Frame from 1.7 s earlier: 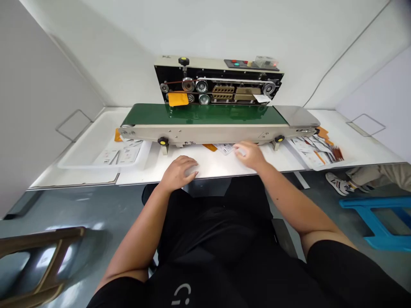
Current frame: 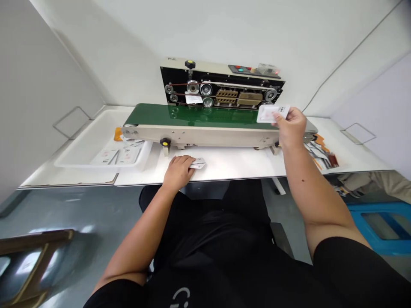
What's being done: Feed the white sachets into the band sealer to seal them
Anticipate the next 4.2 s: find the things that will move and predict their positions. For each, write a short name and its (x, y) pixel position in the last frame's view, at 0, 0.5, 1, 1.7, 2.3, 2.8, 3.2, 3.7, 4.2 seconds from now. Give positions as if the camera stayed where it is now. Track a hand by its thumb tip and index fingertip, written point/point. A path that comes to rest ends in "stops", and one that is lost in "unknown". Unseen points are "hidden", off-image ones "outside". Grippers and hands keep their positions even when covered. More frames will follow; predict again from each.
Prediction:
white printed sachet: (272, 114) (279, 108) (261, 111) (270, 107) (264, 101) (247, 100) stops
white printed sachet: hidden hidden hidden hidden hidden hidden (207, 160) (229, 146) (288, 99)
right hand: (272, 115)/(276, 112) (281, 105)/(289, 103) unknown

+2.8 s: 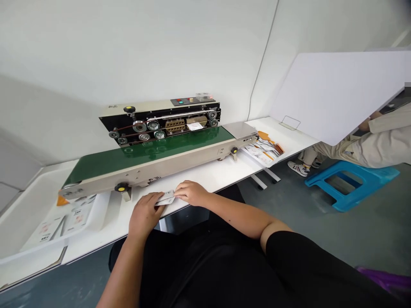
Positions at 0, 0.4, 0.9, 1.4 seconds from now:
white printed sachet: hidden (175, 191) (191, 171) (227, 117)
right hand: (175, 198)/(171, 198) (181, 187)/(180, 189) (197, 174)/(201, 172) (232, 120)/(230, 122)

